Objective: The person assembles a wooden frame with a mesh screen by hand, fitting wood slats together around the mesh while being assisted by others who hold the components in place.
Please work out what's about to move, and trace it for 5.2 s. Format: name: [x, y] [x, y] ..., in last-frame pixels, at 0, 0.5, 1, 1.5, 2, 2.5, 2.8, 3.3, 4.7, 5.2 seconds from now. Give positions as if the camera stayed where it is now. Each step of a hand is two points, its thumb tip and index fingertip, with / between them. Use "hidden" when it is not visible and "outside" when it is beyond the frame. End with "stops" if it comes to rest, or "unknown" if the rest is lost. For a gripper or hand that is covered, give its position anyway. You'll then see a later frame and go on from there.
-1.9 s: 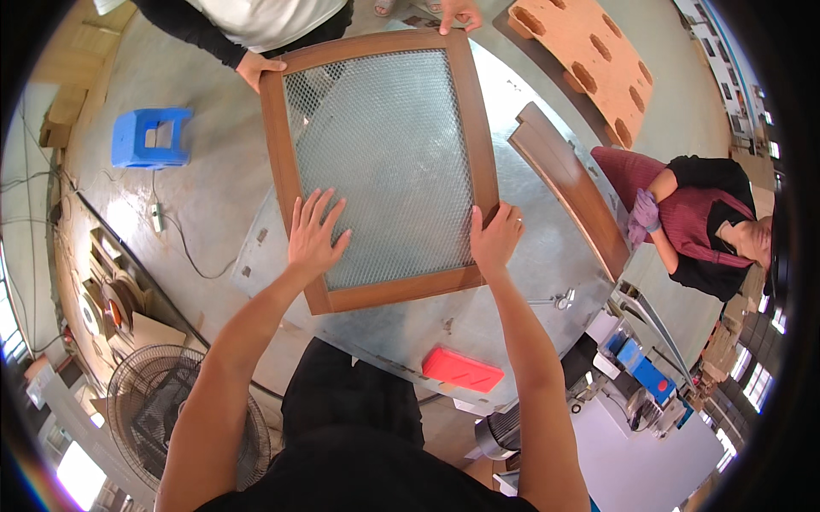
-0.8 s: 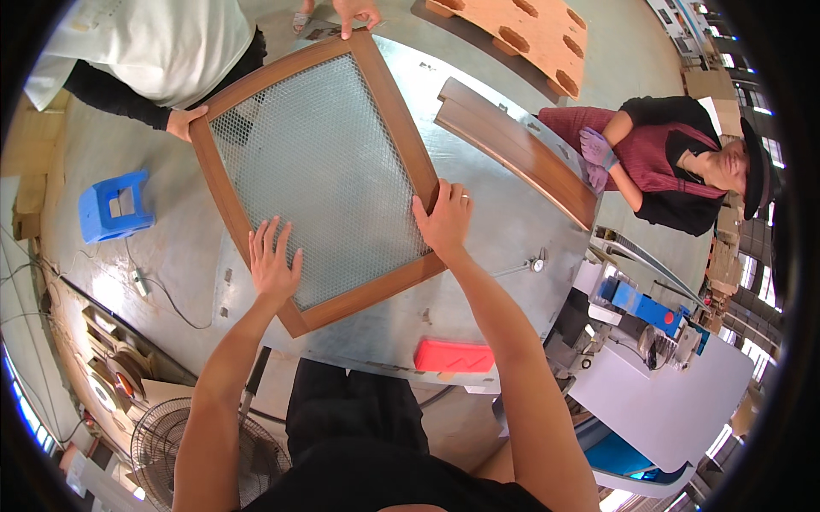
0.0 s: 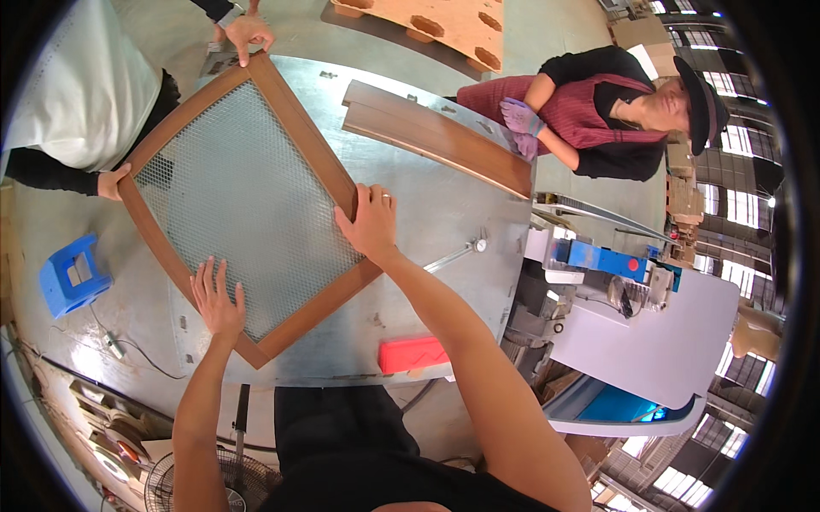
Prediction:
right hand: [339, 209]/[359, 186] [336, 208]/[357, 185] [337, 207]/[357, 184] [338, 207]/[358, 184] [343, 206]/[362, 182] [345, 205]/[364, 182] [345, 204]/[365, 181] [346, 204]/[365, 181] [330, 268]/[330, 239] [314, 331]/[297, 309]

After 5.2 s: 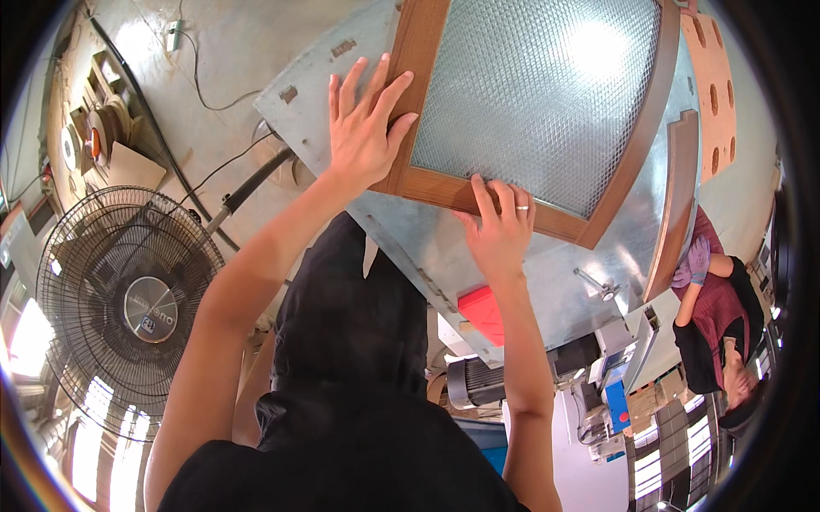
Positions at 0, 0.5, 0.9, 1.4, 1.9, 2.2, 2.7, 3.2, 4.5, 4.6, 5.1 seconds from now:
wooden frame with mesh screen: [536, 83] [536, 83] [536, 83] [529, 81] [527, 59] [528, 50] [536, 58] stops
single wooden side slat: [651, 118] [651, 118] [651, 118] [635, 146] [641, 129] [641, 118] [647, 128] [647, 127] [643, 117] stops
left hand: [408, 111]/[407, 74] [403, 106]/[411, 75] [389, 109]/[382, 75] [390, 172]/[361, 122] [387, 167]/[360, 127] [399, 149]/[386, 120] [415, 176]/[399, 110] [417, 178]/[399, 104] [416, 179]/[397, 114] [414, 170]/[393, 106] [418, 171]/[398, 112]
right hand: [459, 212]/[477, 178] [459, 209]/[477, 175] [459, 212]/[485, 176] [572, 229]/[594, 224] [564, 225]/[589, 223] [572, 222]/[594, 224] [527, 118]/[563, 111] [526, 119]/[564, 110] [582, 210]/[607, 215] [577, 207]/[603, 212] [577, 207]/[604, 215]

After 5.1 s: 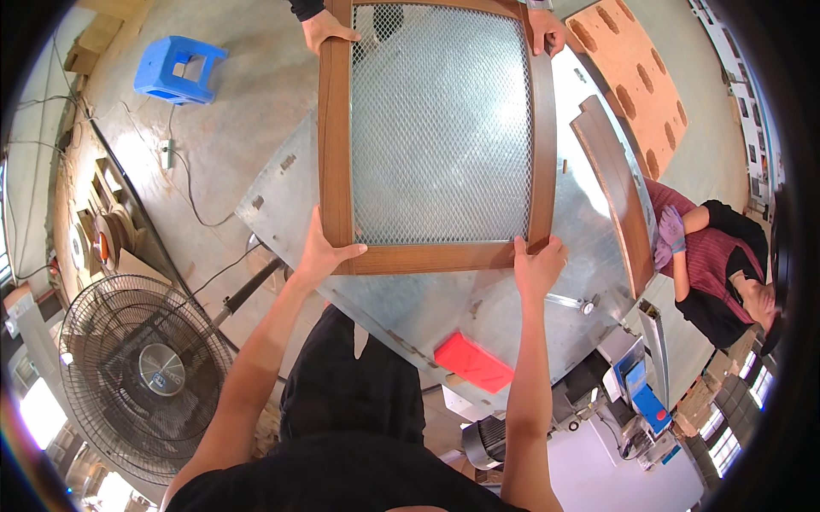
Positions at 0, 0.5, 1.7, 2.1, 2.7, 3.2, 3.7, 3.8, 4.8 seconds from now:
left hand: [366, 247]/[343, 204] [363, 246]/[341, 203] [365, 215]/[345, 197] [363, 216]/[343, 197] [362, 217]/[342, 197] [363, 218]/[343, 200] [355, 213]/[333, 198] [363, 213]/[343, 196] [341, 208]/[324, 188]
right hand: [521, 239]/[552, 237] [526, 233]/[552, 236] [521, 227]/[545, 229] [520, 228]/[543, 229] [520, 229]/[543, 230] [520, 230]/[544, 230] [514, 227]/[538, 227] [522, 231]/[547, 231] [510, 224]/[535, 225]

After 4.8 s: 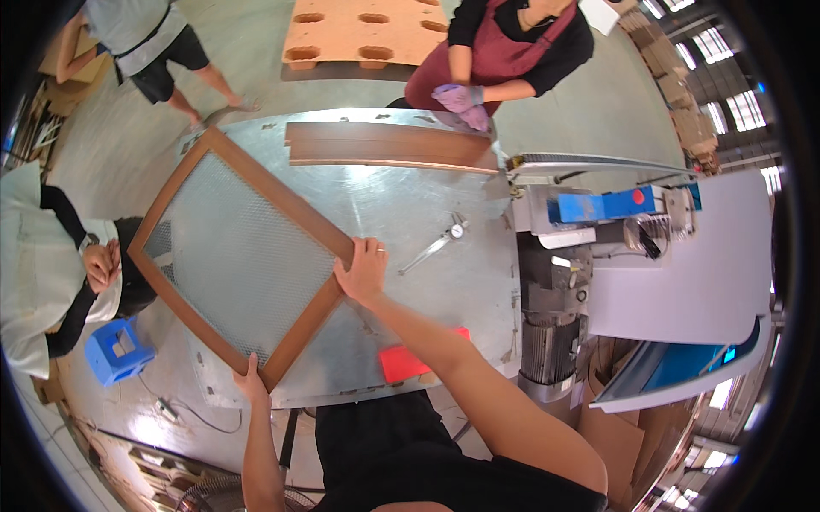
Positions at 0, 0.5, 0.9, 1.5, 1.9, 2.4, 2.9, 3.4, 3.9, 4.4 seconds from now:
bundle of wooden slats: [392, 145] [387, 145] [391, 143] [386, 152] [381, 154] [445, 92] [448, 81] [469, 95] [511, 59] [511, 59]
right hand: [341, 258]/[357, 237] [416, 172]/[411, 120] [418, 174]/[418, 134] [413, 174]/[414, 140] [411, 166]/[415, 148] [453, 111]/[461, 89] [452, 104]/[463, 79] [452, 93]/[472, 77] [525, 108]/[564, 84] [672, 179]/[677, 177]

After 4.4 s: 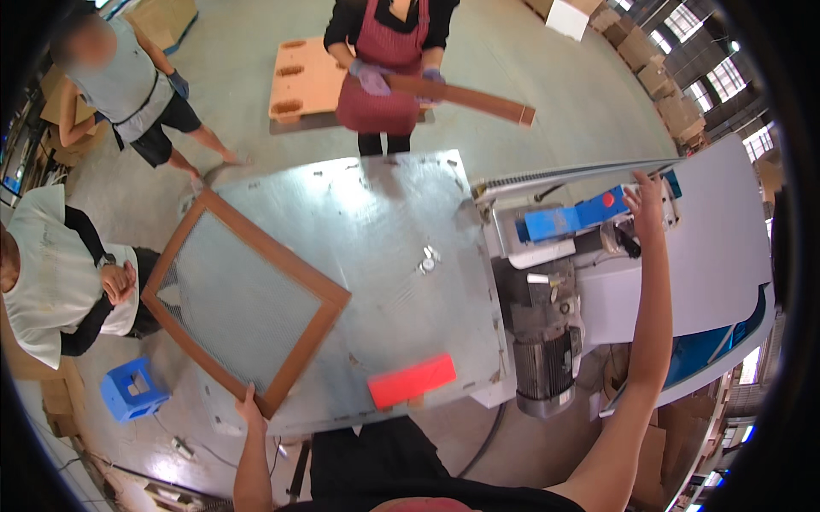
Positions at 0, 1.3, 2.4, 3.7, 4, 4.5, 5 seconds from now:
left hand: [250, 384]/[245, 383] [255, 381]/[245, 397] [314, 353]/[310, 331] [321, 353]/[317, 331] [319, 353]/[315, 331] [326, 350]/[323, 329] [327, 349]/[320, 324]
right hand: [637, 170]/[645, 167] [390, 352]/[396, 331] [447, 193]/[465, 160] [552, 100]/[532, 95] [382, 340]/[374, 318] [380, 386]/[377, 367] [378, 369]/[375, 348]

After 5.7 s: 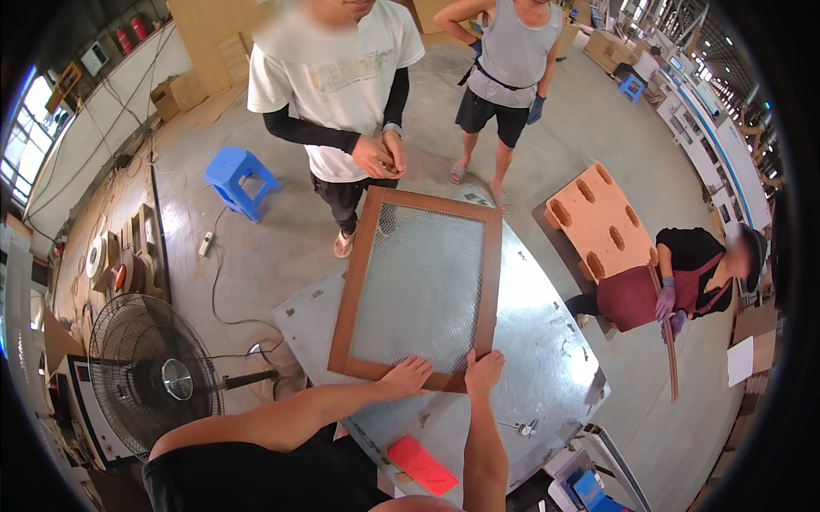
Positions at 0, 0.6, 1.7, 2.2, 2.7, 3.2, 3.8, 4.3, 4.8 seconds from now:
wooden frame with mesh screen: [420, 285] [427, 294] [426, 303] [436, 305] stops
single wooden side slat: [488, 294] [495, 302] [509, 327] [496, 335] [496, 335] [496, 335] [506, 336] [497, 373] [542, 385]
left hand: [429, 393]/[433, 367] [383, 356]/[364, 337] [344, 336]/[325, 327] [339, 343]/[328, 328] [417, 331]/[417, 319] [463, 316]/[467, 319] [467, 294]/[466, 302] [533, 265]/[527, 263] [481, 330]/[481, 331]
right hand: [475, 352]/[493, 355] [476, 353]/[494, 355] [483, 359]/[495, 374] [556, 323]/[575, 317] [562, 322]/[562, 322] [502, 322]/[504, 321] [494, 350]/[509, 355] [474, 414]/[488, 412] [536, 382]/[542, 396]

